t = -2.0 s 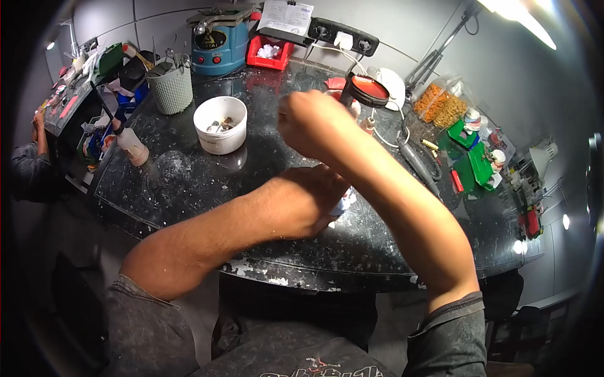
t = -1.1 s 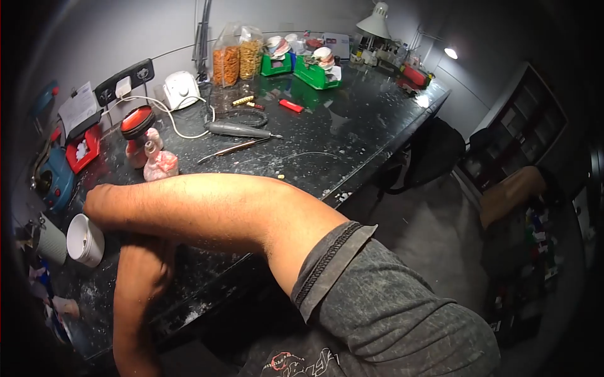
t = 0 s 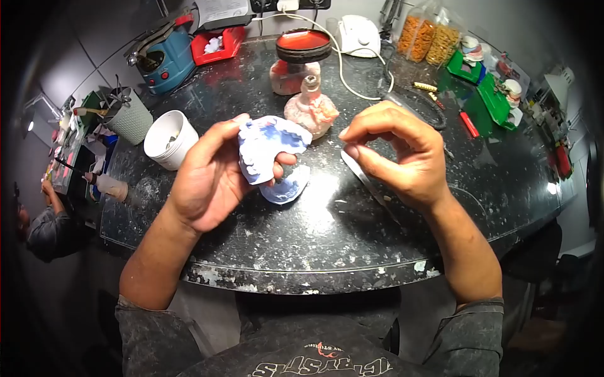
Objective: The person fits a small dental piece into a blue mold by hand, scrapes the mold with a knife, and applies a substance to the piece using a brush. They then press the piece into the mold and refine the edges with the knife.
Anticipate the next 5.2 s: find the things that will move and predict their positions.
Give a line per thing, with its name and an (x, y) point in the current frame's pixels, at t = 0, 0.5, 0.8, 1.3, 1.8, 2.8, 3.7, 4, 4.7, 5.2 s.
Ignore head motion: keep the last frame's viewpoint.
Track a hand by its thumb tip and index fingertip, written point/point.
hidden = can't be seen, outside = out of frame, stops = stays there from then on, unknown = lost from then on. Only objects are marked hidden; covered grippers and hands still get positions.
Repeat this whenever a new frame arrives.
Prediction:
blue upper dental cast with pink wax: (266, 143) (286, 169) (301, 179) (304, 199) (303, 207) (300, 209) stops
small artificial tooth: (343, 142) (336, 144) (336, 140) (312, 175) (306, 190) (308, 190) stops
left hand: (231, 111)/(281, 122) (257, 134)/(315, 151) (260, 163)/(321, 161) (281, 184)/(325, 176) (284, 192)/(324, 188) (279, 188)/(321, 191) (281, 193)/(323, 203) (281, 192)/(321, 206) (279, 194)/(320, 201) (277, 190)/(320, 201)
right hand: (353, 150)/(345, 133) (343, 156)/(339, 132) (343, 151)/(334, 128) (328, 179)/(323, 167) (320, 197)/(311, 180) (319, 197)/(315, 183) (323, 201)/(318, 192) (323, 200)/(317, 191) (323, 201)/(317, 191) (319, 202)/(315, 188)

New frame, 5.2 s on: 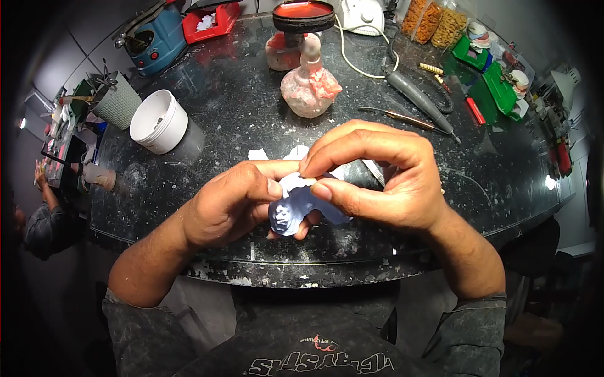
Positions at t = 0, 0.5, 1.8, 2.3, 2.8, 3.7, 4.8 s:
blue upper dental cast with pink wax: (298, 202) (303, 139) (223, 108) (234, 98) (274, 133) (279, 130) (302, 141)
blue lower dental cast: (280, 156) hidden (306, 220) (303, 217) (330, 127) (310, 144) (312, 182)
small artificial tooth: (309, 180) hidden (216, 82) (229, 73) hidden hidden (316, 144)
left hand: (271, 175)/(320, 186) (279, 154)/(320, 110) (182, 89)/(248, 80) (192, 89)/(255, 70) (254, 148)/(284, 72) (275, 163)/(287, 75) (310, 245)/(309, 123)
right hand: (320, 189)/(315, 171) (339, 176)/(352, 97) (309, 203)/(305, 195) (326, 241)/(277, 193) (313, 195)/(341, 76) (307, 195)/(316, 88) (360, 171)/(341, 119)

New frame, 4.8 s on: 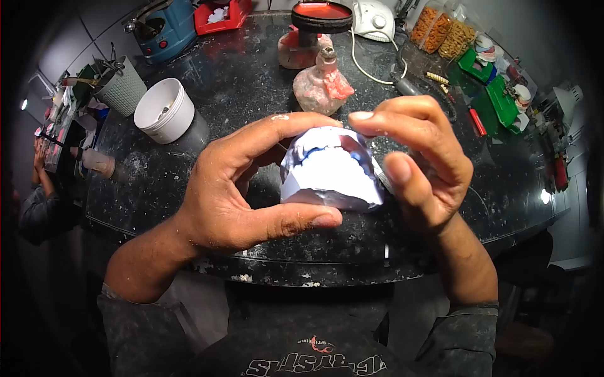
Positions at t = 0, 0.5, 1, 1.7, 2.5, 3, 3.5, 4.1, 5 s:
blue upper dental cast with pink wax: (323, 139) (319, 162) (318, 161) (321, 163) (323, 170) (324, 174) (326, 148) (322, 156) (325, 168)
blue lower dental cast: (332, 179) (337, 197) (336, 196) (337, 199) (340, 206) (342, 210) (337, 189) (337, 195) (338, 203)
small artificial tooth: (336, 142) (345, 163) (341, 162) (345, 167) (349, 179) (349, 179) (342, 151) (342, 156) (347, 166)
left hand: (324, 242)/(329, 122) (323, 252)/(337, 142) (321, 251)/(337, 143) (325, 256)/(340, 147) unknown
right hand: (380, 172)/(363, 121) (364, 167)/(352, 150) (363, 165)/(353, 152) (372, 171)/(357, 156) (370, 180)/(356, 166) (371, 179)/(357, 165) (395, 175)/(363, 146) (391, 182)/(358, 154) (392, 184)/(363, 160)

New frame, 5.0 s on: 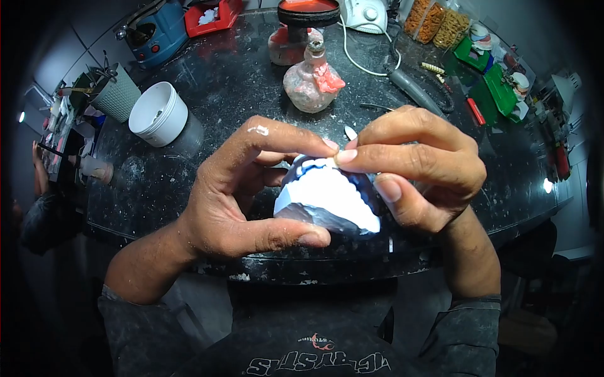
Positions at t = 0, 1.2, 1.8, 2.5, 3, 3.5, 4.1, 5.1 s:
blue upper dental cast with pink wax: (311, 163) (316, 166) (311, 173) (310, 174) (310, 174) (310, 174) (309, 174) (319, 152)
small artificial tooth: (333, 160) (340, 169) (340, 172) (340, 173) (340, 172) (339, 173) (340, 173) (330, 173)
left hand: (312, 261)/(317, 144) (315, 254)/(317, 137) (314, 248)/(323, 155) stops
right hand: (382, 177)/(350, 153) (361, 168)/(350, 153) (361, 172)/(352, 156) (362, 174)/(352, 154) (361, 172)/(350, 153) (360, 174)/(350, 154) (362, 174)/(351, 155) (371, 161)/(354, 144)

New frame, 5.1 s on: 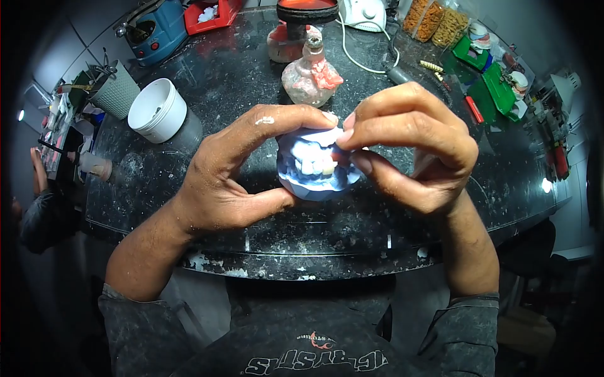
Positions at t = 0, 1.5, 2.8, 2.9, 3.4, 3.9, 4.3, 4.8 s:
blue upper dental cast with pink wax: (316, 146) (290, 105) (287, 112) (287, 112) (281, 104) (247, 105) (241, 102) (247, 107)
blue lower dental cast: (319, 183) (295, 135) (288, 139) (289, 139) (285, 132) (270, 117) (260, 112) (264, 117)
small artificial tooth: (327, 167) (299, 116) (296, 125) (296, 125) (291, 115) hidden hidden hidden
wax knife with brown handle: hidden (425, 90) (423, 34) (425, 35) outside outside (394, 33) (398, 31)
left hand: (293, 195)/(318, 121) (280, 159)/(290, 87) (271, 150)/(295, 94) (271, 151)/(295, 93) (274, 152)/(288, 86) (271, 139)/(267, 81) (263, 126)/(247, 77) (266, 127)/(250, 83)
right hand: (368, 155)/(351, 137) (428, 76)/(423, 79) (455, 51)/(438, 35) (457, 51)/(439, 34) outside outside (414, 33)/(399, 22) (423, 31)/(402, 20)

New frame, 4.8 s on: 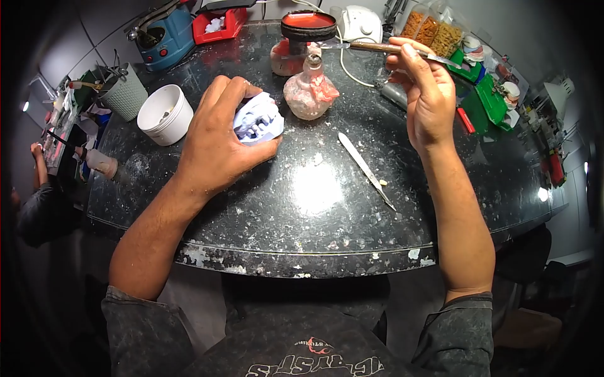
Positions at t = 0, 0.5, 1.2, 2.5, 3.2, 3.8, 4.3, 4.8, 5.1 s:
blue upper dental cast with pink wax: (252, 115) (252, 115) (276, 113) hidden (277, 117) (277, 116) stops
blue lower dental cast: (267, 125) (267, 126) (281, 137) hidden (279, 140) (279, 140) (279, 140) stops
left hand: (269, 135)/(256, 94) (267, 136)/(255, 96) (274, 148)/(280, 98) unknown

